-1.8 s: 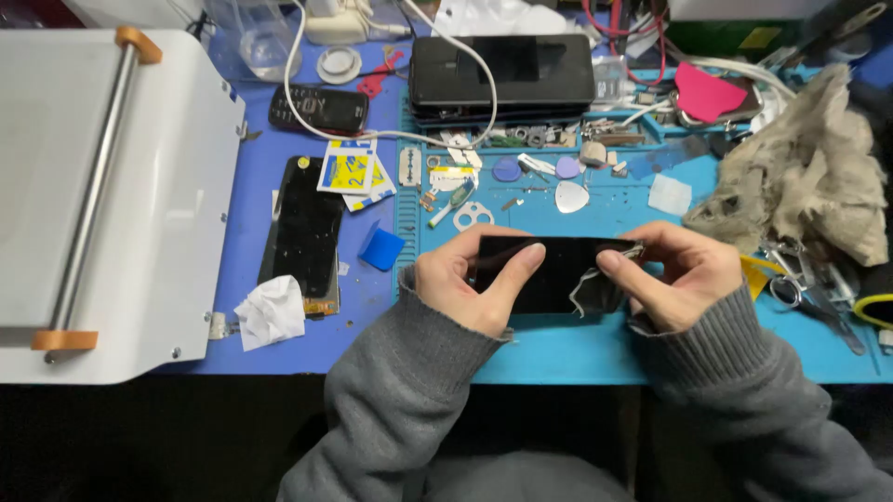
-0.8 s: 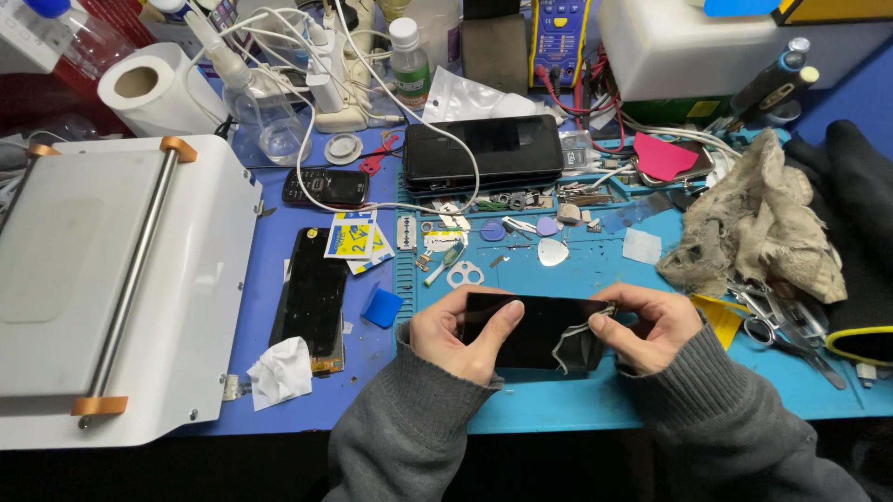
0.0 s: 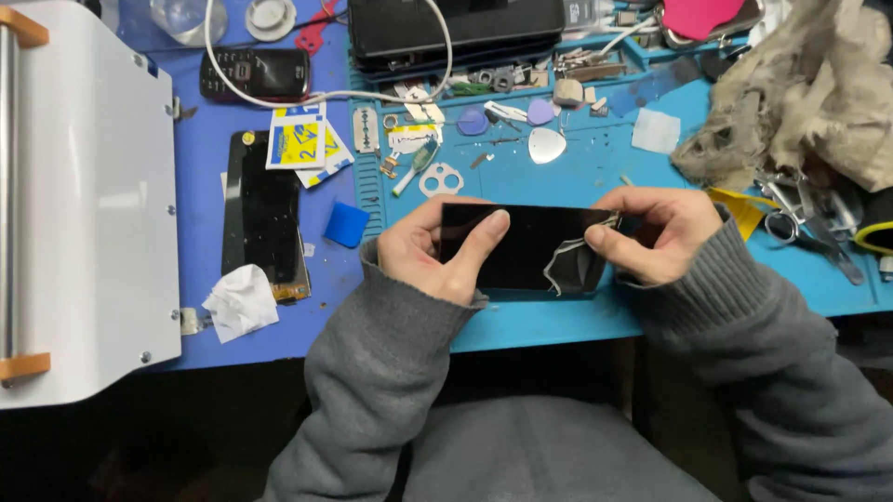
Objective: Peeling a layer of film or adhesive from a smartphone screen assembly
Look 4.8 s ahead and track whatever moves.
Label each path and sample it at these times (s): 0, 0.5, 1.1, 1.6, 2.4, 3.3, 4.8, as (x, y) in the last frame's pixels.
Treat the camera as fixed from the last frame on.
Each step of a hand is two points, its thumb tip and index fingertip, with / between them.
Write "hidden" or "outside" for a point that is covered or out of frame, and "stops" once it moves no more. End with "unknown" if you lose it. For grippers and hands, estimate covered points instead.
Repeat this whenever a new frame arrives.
black phone screen panel with wrinkled film: (526, 250) (524, 231) (521, 236) (525, 230) (530, 233) (538, 229) (530, 236)
right hand: (586, 223)/(587, 228) (605, 205)/(602, 234) (594, 205)/(595, 206) (583, 203)/(606, 213) (580, 223)/(592, 224) (575, 211)/(601, 224) (584, 249)/(596, 240)

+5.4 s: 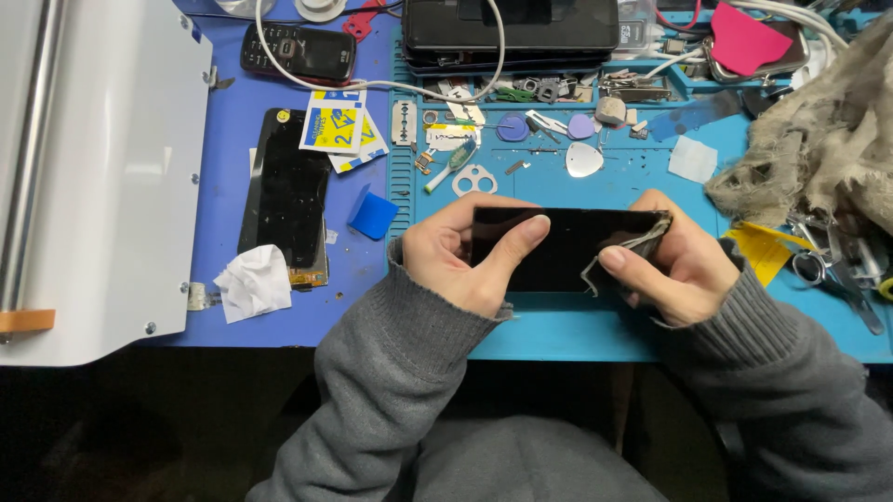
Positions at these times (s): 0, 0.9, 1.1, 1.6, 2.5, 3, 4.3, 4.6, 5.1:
black phone screen panel with wrinkled film: (565, 251) (562, 248) (561, 252) (562, 253) (565, 248) (574, 246) stops
left hand: (544, 222)/(538, 213) (540, 222)/(534, 213) (540, 224)/(534, 216) (541, 225)/(537, 218) (544, 223)/(535, 214) (551, 222)/(544, 215) (567, 224)/(556, 219) (556, 224)/(550, 215) (559, 225)/(549, 218)
right hand: (611, 253)/(632, 248) (610, 240)/(610, 228) (619, 244)/(626, 254) (629, 249)/(631, 252) (599, 257)/(611, 245) (595, 252)/(607, 237) (589, 271)/(626, 230) (613, 270)/(621, 244) (583, 275)/(609, 232)

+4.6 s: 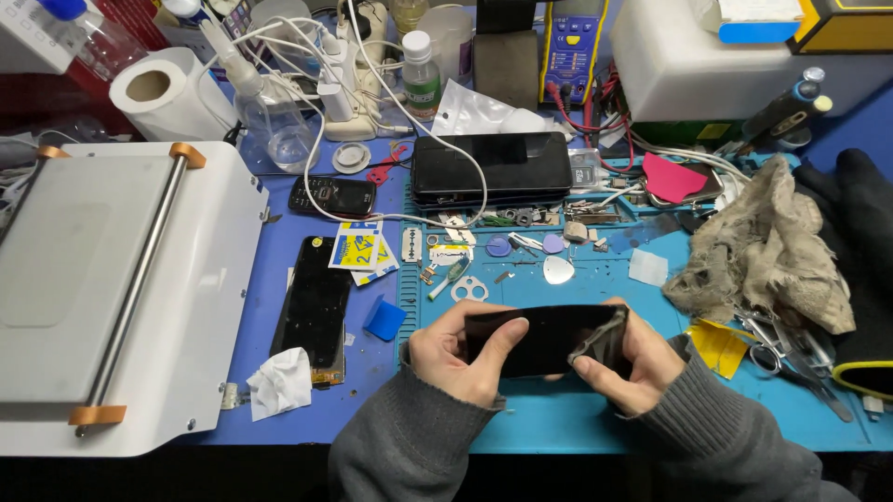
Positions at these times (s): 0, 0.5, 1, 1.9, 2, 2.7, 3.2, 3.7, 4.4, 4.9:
right hand: (576, 361)/(580, 339) (554, 367)/(572, 329) (558, 371)/(566, 316) (564, 364)/(585, 327) (568, 360)/(586, 328) (565, 360)/(587, 329) (600, 372)/(568, 314) (575, 370)/(572, 325) (567, 374)/(540, 324) (562, 368)/(554, 315)

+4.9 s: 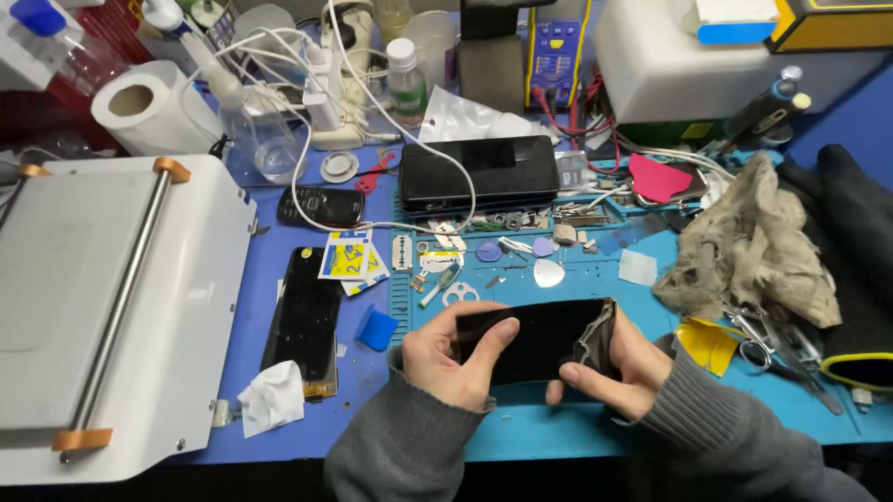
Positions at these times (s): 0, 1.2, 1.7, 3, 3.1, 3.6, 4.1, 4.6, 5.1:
black phone screen panel with wrinkled film: (536, 343) (545, 343) (534, 335) (521, 307) (533, 310) (526, 313) (535, 317) stops
left hand: (513, 322)/(508, 312) (527, 325)/(519, 308) (511, 318)/(501, 291) (520, 322)/(525, 344) (529, 326)/(512, 368) (523, 330)/(525, 347) (524, 332)/(524, 338) (528, 334)/(529, 355) (530, 335)/(532, 354)
right hand: (564, 368)/(557, 314) (567, 369)/(579, 322) (590, 365)/(572, 337) (613, 335)/(578, 329) (567, 353)/(578, 346) (600, 362)/(566, 349) (579, 358)/(564, 360) (574, 356)/(578, 358) (569, 369)/(578, 341)

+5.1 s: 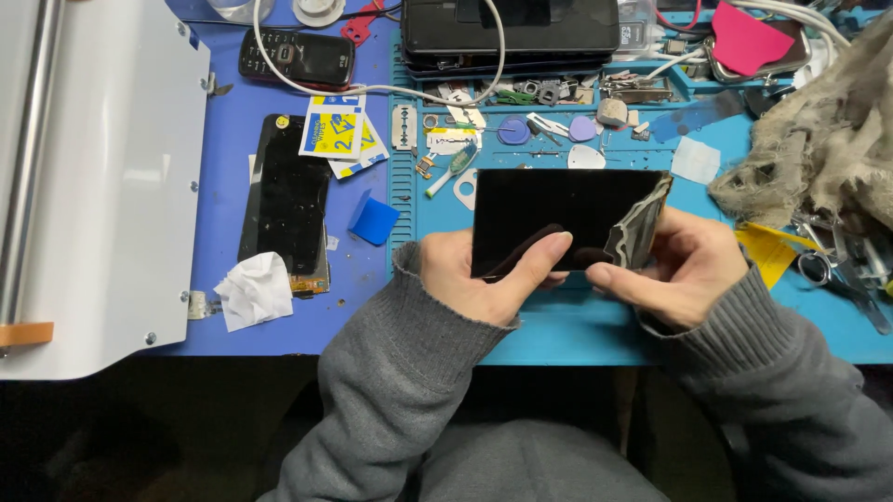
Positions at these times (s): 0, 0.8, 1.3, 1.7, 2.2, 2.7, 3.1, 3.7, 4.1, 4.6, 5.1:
black phone screen panel with wrinkled film: (567, 222) (559, 217) (551, 211) (564, 219) (569, 227) stops
left hand: (560, 240)/(559, 262) (548, 237)/(547, 265) (550, 230)/(549, 254) (555, 237)/(550, 266) (565, 247)/(559, 267) (572, 255)/(560, 274) (568, 251)/(560, 272) (562, 248)/(551, 270) (563, 247)/(550, 275) (568, 254)/(547, 281) (565, 250)/(549, 272)
right hand: (596, 278)/(609, 246) (610, 265)/(609, 265) (618, 248)/(608, 234) (613, 255)/(617, 256) (606, 260)/(631, 204) (600, 254)/(633, 209) (630, 263)/(639, 218) (624, 265)/(638, 214) (607, 254)/(646, 191) (596, 259)/(628, 189) (626, 253)/(637, 192)

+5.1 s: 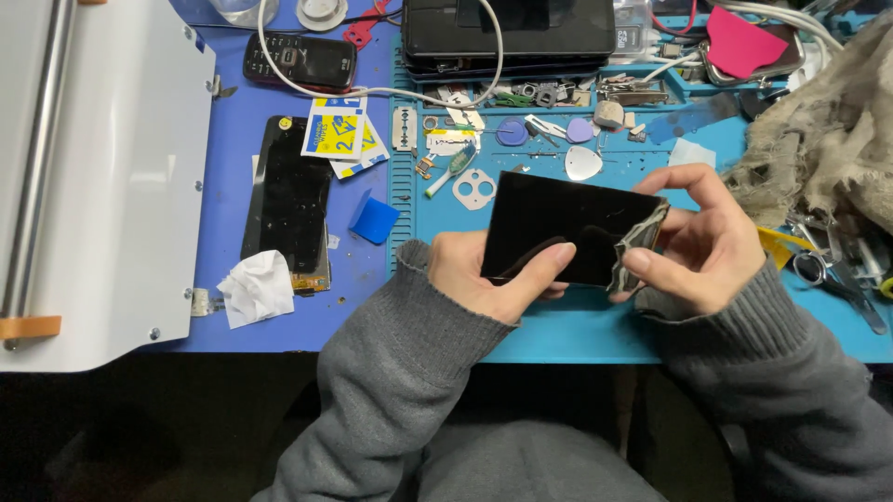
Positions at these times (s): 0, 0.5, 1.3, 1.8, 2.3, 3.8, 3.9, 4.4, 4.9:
black phone screen panel with wrinkled film: (572, 233) (561, 226) (570, 228) (574, 230) (551, 222) (517, 231) (512, 230) (511, 228) (521, 227)
left hand: (569, 251)/(553, 273) (556, 241)/(537, 277) (566, 243)/(558, 268) (564, 247)/(555, 275) (550, 243)/(530, 283) (498, 197)/(552, 164) (483, 200)/(553, 180) (477, 205)/(576, 189) (533, 208)/(586, 194)
right hand: (629, 255)/(640, 194) (641, 244)/(656, 192) (645, 240)/(657, 181) (621, 252)/(628, 249) (701, 235)/(643, 227) (561, 273)/(563, 305) (561, 272)/(562, 298) (554, 286)/(553, 268) (557, 277)/(570, 266)

